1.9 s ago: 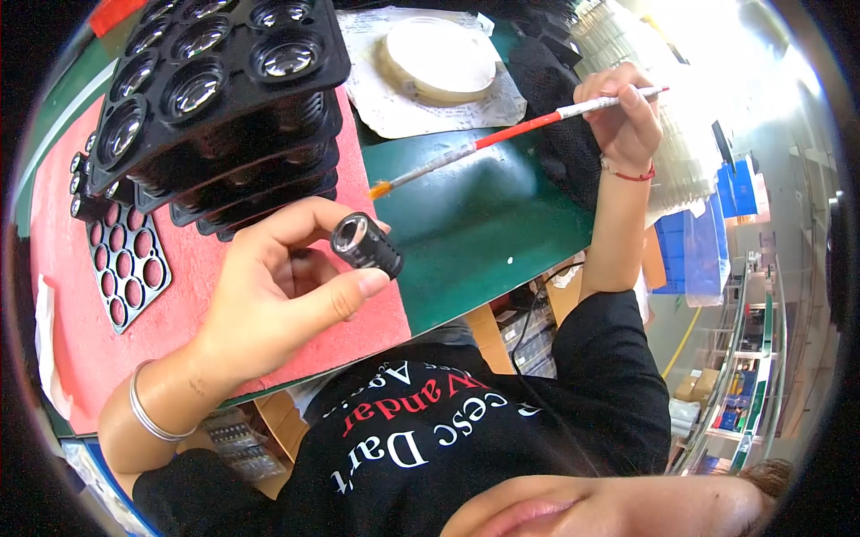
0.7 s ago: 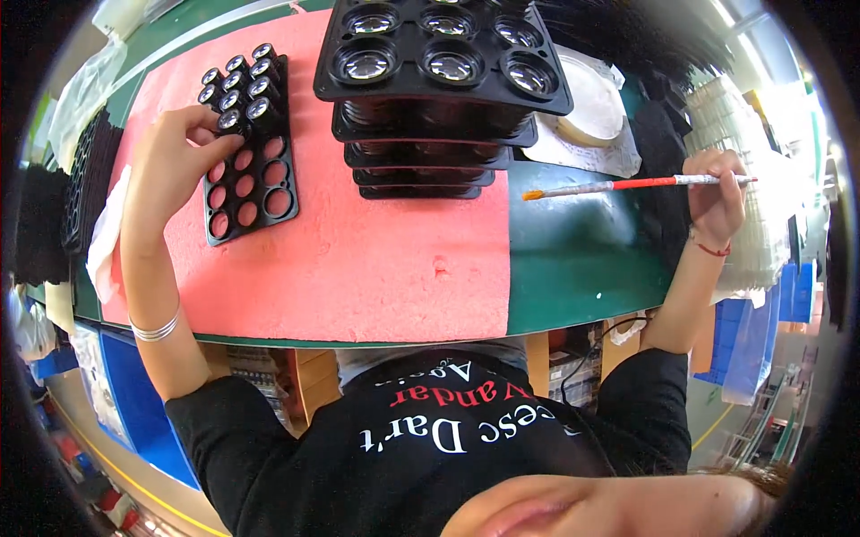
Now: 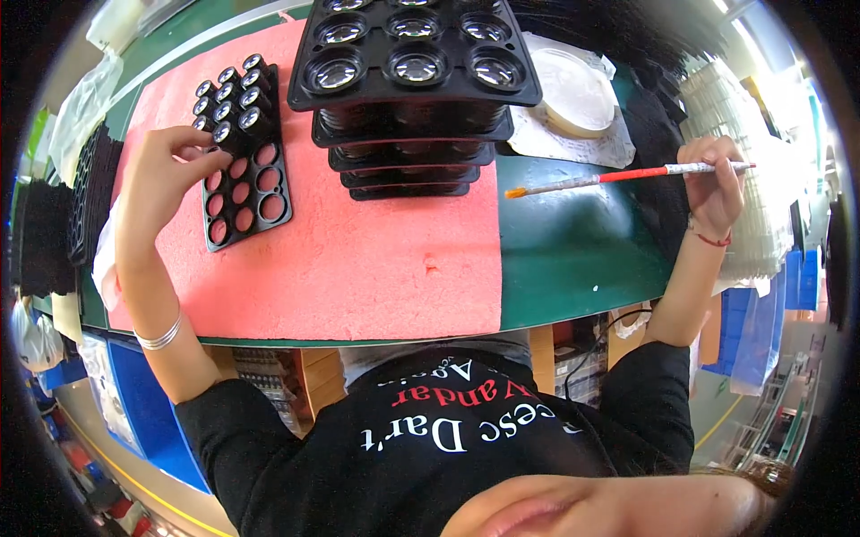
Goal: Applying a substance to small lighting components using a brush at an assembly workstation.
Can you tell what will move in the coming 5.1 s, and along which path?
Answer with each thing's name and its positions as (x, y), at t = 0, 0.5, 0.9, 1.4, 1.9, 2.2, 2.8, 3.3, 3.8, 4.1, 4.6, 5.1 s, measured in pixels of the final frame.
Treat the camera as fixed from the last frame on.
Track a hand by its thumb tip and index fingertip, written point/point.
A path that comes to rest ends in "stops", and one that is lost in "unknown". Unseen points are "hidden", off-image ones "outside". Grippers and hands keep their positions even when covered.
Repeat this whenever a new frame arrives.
red and white paintbrush: (629, 175) (629, 166) (634, 166) (655, 166) (627, 196) (623, 191) (620, 183) (625, 171) (628, 190) (617, 185) (620, 176) (627, 168)
black cylindrical lens component: hidden hidden outside (495, 269) (494, 225) (494, 224) (491, 221) (495, 220) (490, 216) (488, 219) (492, 219) (497, 221)
left hand: (215, 152)/(206, 148) outside outside (491, 293)/(514, 248) (501, 256)/(492, 234) (500, 253)/(489, 234) (498, 244)/(493, 219) (500, 242)/(502, 212) (501, 247)/(488, 218) (501, 248)/(486, 219) (497, 242)/(494, 211) (498, 245)/(505, 208)
right hand: (726, 162)/(706, 158) (723, 159)/(703, 154) (726, 155)/(702, 153) (755, 149)/(740, 154) (735, 179)/(720, 164) (731, 179)/(717, 164) (725, 175)/(708, 167) (727, 163)/(708, 157) (742, 161)/(713, 158) (737, 162)/(706, 159) (732, 157)/(703, 156) (736, 153)/(709, 153)

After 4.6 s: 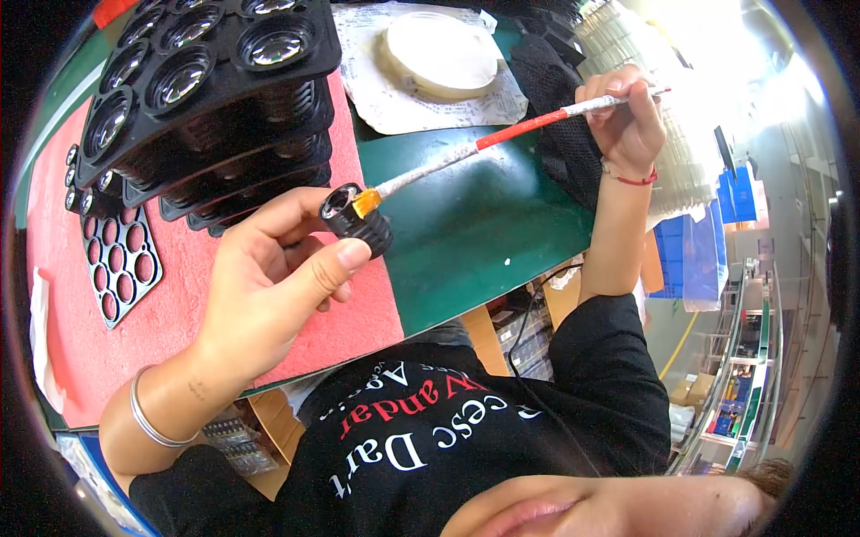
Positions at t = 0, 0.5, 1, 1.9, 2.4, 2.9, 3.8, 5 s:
red and white paintbrush: (511, 133) (518, 122) (578, 64) (599, 75) (569, 75) (564, 50) (562, 56) (575, 41)
black cylindrical lens component: (355, 222) (361, 223) (362, 246) (356, 254) (352, 259) (202, 350) (79, 222) hidden
left hand: (364, 249)/(359, 211) (365, 252)/(371, 204) (372, 278)/(365, 238) unknown
right hand: (647, 88)/(610, 93) (650, 83)/(616, 88) (670, 65)/(640, 59) (654, 61)/(615, 69) (654, 60)/(623, 76) (659, 60)/(636, 65) (654, 56)/(633, 66) (675, 64)/(646, 68)

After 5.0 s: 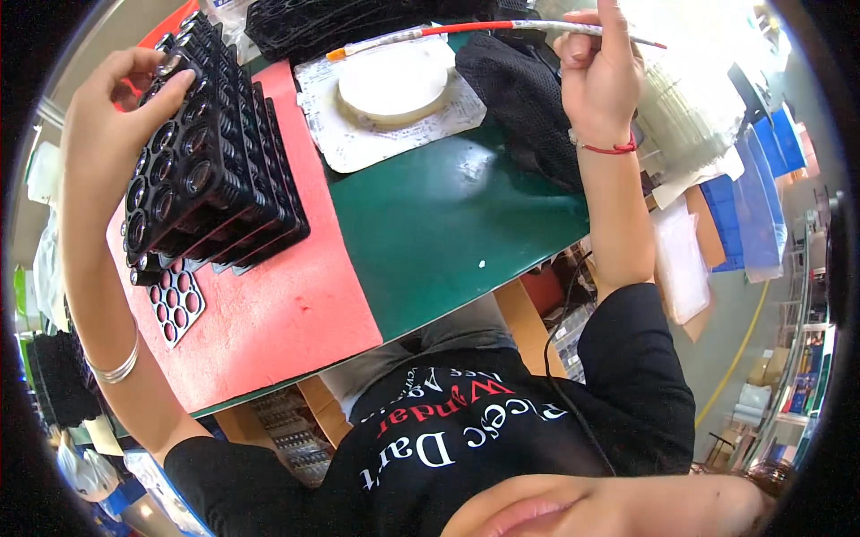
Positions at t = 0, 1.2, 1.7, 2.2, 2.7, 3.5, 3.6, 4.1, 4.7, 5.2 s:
red and white paintbrush: (497, 24) (469, 158) (462, 143) (464, 124) (473, 84) (473, 81) (472, 83) (473, 81) (474, 58) (504, 44)
black cylindrical lens component: (171, 70) (333, 255) (325, 250) (325, 249) (323, 339) (163, 262) (163, 261) (163, 260) (157, 266) hidden
left hand: (178, 79)/(156, 65) (318, 278)/(317, 243) (306, 270)/(320, 238) (304, 271)/(320, 234) (292, 351)/(288, 325) (167, 271)/(151, 271) (169, 273)/(153, 274) (166, 267)/(153, 278) (97, 207)/(94, 218) (167, 67)/(148, 70)
right hand: (614, 2)/(583, 21) (613, 40)/(562, 74) (594, 43)/(555, 76) (590, 40)/(553, 73) (599, 19)/(565, 48) (596, 18)/(562, 42) (596, 19)/(562, 43) (591, 17)/(558, 45) (572, 11)/(540, 28) (557, 5)/(534, 32)

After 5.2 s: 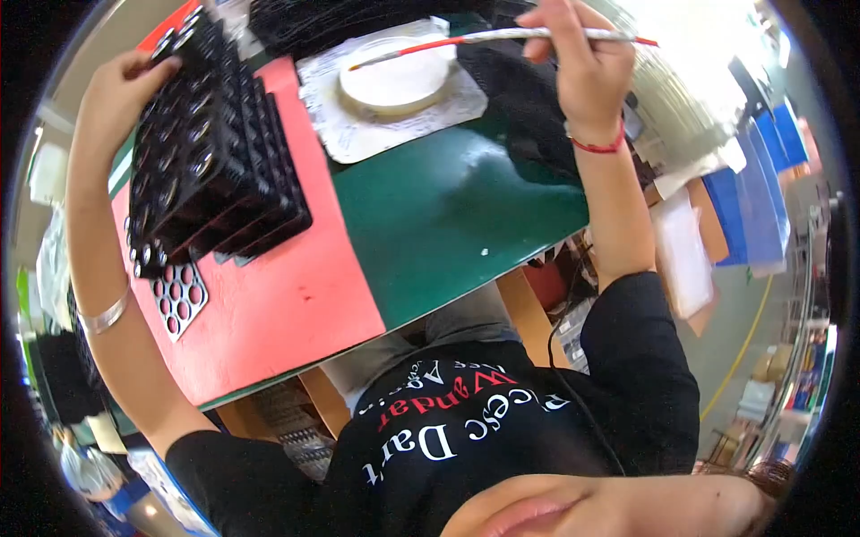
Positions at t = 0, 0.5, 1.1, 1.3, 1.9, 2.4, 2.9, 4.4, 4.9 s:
red and white paintbrush: (503, 34) (540, 37) (532, 46) (522, 47) (481, 139) (471, 137) (475, 132) (534, 41) (505, 44)
black cylindrical lens component: (164, 56) (325, 317) (347, 257) (338, 245) (336, 232) (335, 232) (334, 233) (341, 337) (146, 304)
left hand: (170, 63)/(151, 66) (311, 312)/(299, 267) (351, 279)/(340, 248) (343, 265)/(334, 240) (337, 252)/(332, 230) (337, 253)/(333, 233) (332, 249)/(331, 219) (310, 332)/(320, 301) (155, 311)/(132, 282)
right hand: outside/(532, 22) outside/(545, 29) (575, 1)/(554, 36) outside/(582, 23) (609, 10)/(569, 55) (596, 20)/(555, 62) (591, 17)/(556, 62) outside/(554, 30) outside/(562, 26)

